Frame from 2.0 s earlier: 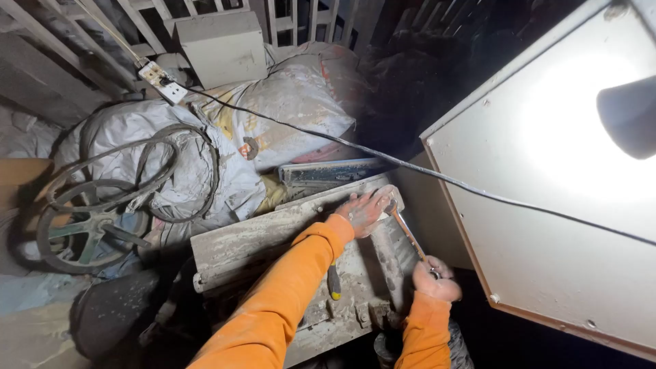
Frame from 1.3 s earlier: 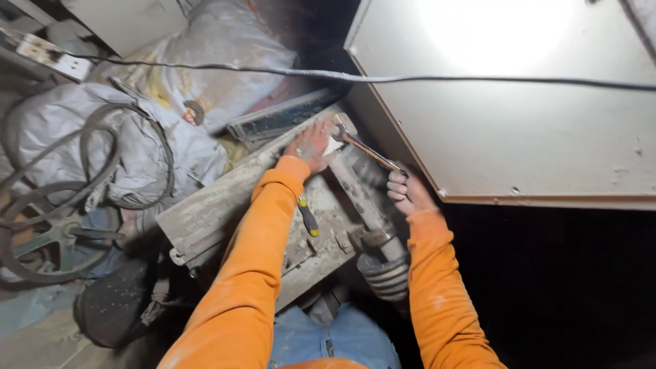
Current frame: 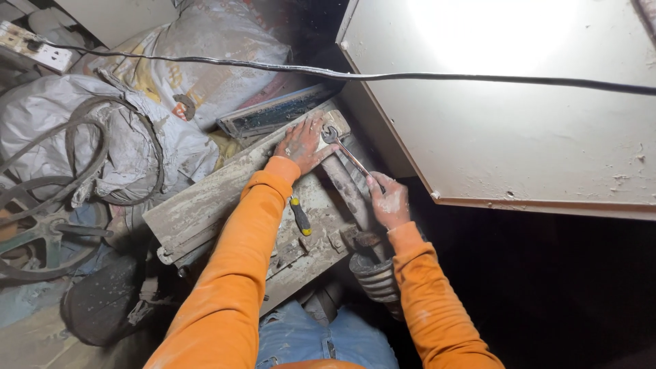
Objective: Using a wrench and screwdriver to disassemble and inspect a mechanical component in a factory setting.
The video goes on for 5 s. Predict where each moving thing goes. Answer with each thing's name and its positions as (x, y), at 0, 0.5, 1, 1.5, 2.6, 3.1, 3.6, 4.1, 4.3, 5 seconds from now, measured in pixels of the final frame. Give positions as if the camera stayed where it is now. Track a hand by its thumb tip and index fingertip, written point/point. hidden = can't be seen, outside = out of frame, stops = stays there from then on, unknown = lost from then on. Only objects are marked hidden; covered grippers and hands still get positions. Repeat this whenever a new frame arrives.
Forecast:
steel combination wrench: (356, 163) (345, 170) (347, 166) (362, 153) (367, 169) (360, 165) (363, 159) (367, 153) (361, 156) (352, 146)
left hand: (337, 150)/(320, 117) (333, 154)/(321, 115) (333, 156)/(322, 115) (335, 146)/(320, 112) (326, 159)/(321, 117) (335, 157)/(326, 117) (333, 152)/(332, 122) (332, 150)/(331, 120) (331, 151)/(330, 118) (324, 139)/(324, 107)
right hand: (369, 178)/(370, 174) (354, 194)/(352, 194) (357, 183)/(357, 181) (380, 163)/(383, 165) (383, 191)/(388, 189) (378, 183)/(379, 180) (377, 174)/(378, 167) (382, 166)/(385, 164) (375, 170)/(378, 168) (366, 162)/(367, 160)

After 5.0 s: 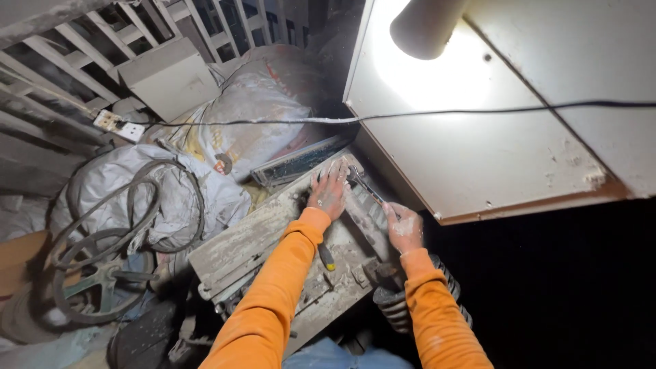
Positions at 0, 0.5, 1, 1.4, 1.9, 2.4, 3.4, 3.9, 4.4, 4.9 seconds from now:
steel combination wrench: (372, 193) (375, 206) (378, 211) (364, 219) (356, 218) (355, 220) (370, 207) (376, 201) (389, 206) (388, 202)
left hand: (348, 189)/(345, 162) (337, 210)/(336, 186) (337, 210)/(342, 178) (341, 220)/(342, 193) (356, 236)/(359, 232) (349, 228)/(349, 231) (372, 206)/(379, 206) (371, 197)/(378, 195) (358, 200)/(356, 179) (353, 194)/(348, 175)
right hand: (385, 206)/(387, 205) (388, 217)/(388, 215) (389, 228)/(391, 221) (365, 240)/(368, 235) (347, 247)/(357, 233) (354, 240)/(354, 237) (390, 225)/(387, 218) (393, 214)/(392, 209) (408, 212)/(401, 218) (412, 209)/(406, 223)

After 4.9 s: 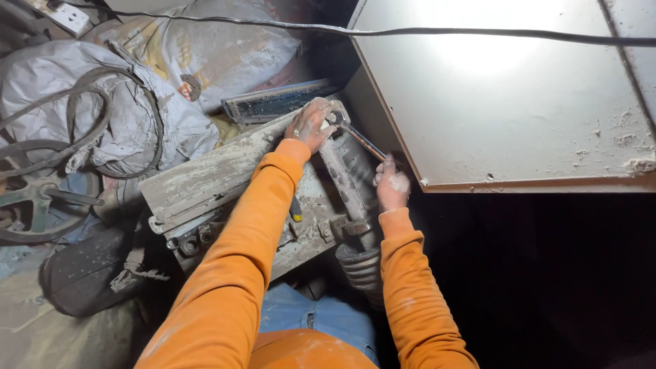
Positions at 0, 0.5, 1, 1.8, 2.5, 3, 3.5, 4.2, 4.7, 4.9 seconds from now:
steel combination wrench: (366, 145) (360, 150) (369, 166) (323, 224) (334, 130) (342, 130) (344, 122) (344, 110) (358, 108) (356, 109)
left hand: (331, 129)/(329, 107) (330, 131)/(330, 114) (360, 184)/(364, 146) (337, 224)/(336, 209) (343, 130)/(343, 133) (343, 141)/(347, 135) (270, 222)/(245, 196) (251, 221)/(242, 192) (251, 218)/(244, 188) (251, 214)/(244, 184)
right hand: (389, 156)/(379, 169) (375, 163)/(373, 159) (382, 178)/(380, 176) (319, 274)/(321, 259) (332, 156)/(335, 141) (345, 147)/(349, 142) (352, 132)/(357, 126) (390, 116)/(376, 113) (410, 135)/(405, 110) (404, 128)/(393, 114)

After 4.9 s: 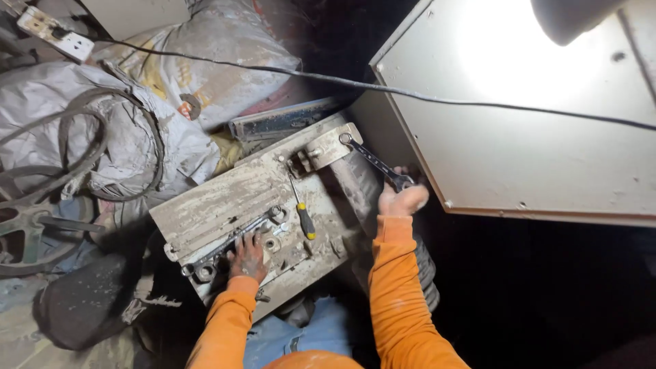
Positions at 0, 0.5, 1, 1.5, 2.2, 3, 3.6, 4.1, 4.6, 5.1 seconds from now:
steel combination wrench: (377, 163) (380, 171) (382, 157) (378, 158) (364, 185) (362, 180) (368, 204) (377, 192) (376, 187) (385, 179)
left hand: (265, 266)/(258, 234) (279, 270)/(270, 237) (282, 271)/(277, 239) (279, 270)/(272, 239) (280, 269)/(271, 237) (283, 271)/(273, 239) (283, 282)/(275, 250) (279, 278)/(272, 244) stops
right hand: (426, 183)/(414, 169) (395, 188)/(402, 180) (386, 175)/(375, 160) (373, 164)/(384, 166) (357, 185)/(355, 184) (358, 182)/(359, 187) (353, 233)/(367, 226) (380, 201)/(381, 215) (382, 198)/(388, 207) (386, 197)/(390, 208)

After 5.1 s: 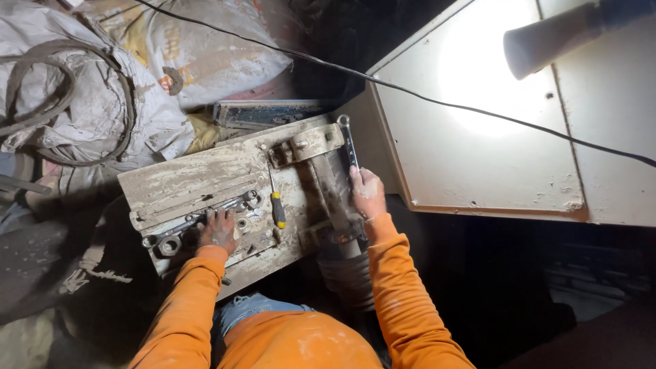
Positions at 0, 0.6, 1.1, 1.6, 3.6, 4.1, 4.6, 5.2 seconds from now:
steel combination wrench: (352, 154) (322, 165) (330, 164) (348, 161) hidden hidden (320, 360) (457, 284)
right hand: (350, 169)/(351, 181) (315, 181)/(312, 185) (327, 179)/(327, 184) (351, 172)/(357, 181) (295, 257)/(289, 245) outside/(254, 366) (341, 355)/(335, 340) (426, 297)/(418, 295)

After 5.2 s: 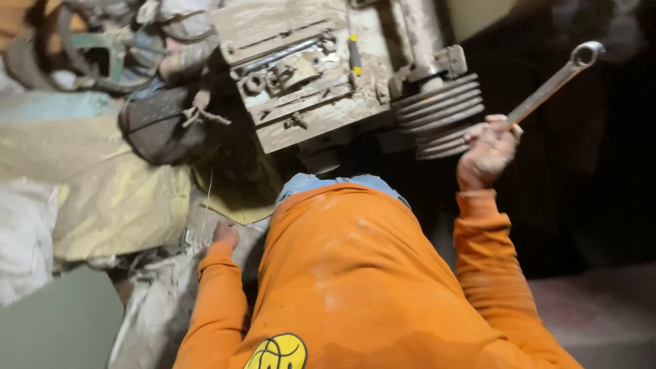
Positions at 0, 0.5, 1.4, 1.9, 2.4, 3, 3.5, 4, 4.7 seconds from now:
steel combination wrench: (538, 97) (469, 121) (404, 124) (356, 119) (312, 123) (363, 0) outside outside outside
left hand: (236, 224)/(234, 223) (216, 202)/(212, 204) (228, 240)/(229, 239) (222, 220)/(214, 225) (177, 197)/(171, 204) (268, 107)/(243, 66) (265, 113)/(254, 72) stops
right hand: (491, 123)/(481, 125) (451, 143)/(442, 150) (394, 144)/(397, 153) (351, 140)/(351, 147) (316, 138)/(314, 146) (363, 17)/(366, 29) (358, 14)/(360, 24) outside/(370, 4) outside

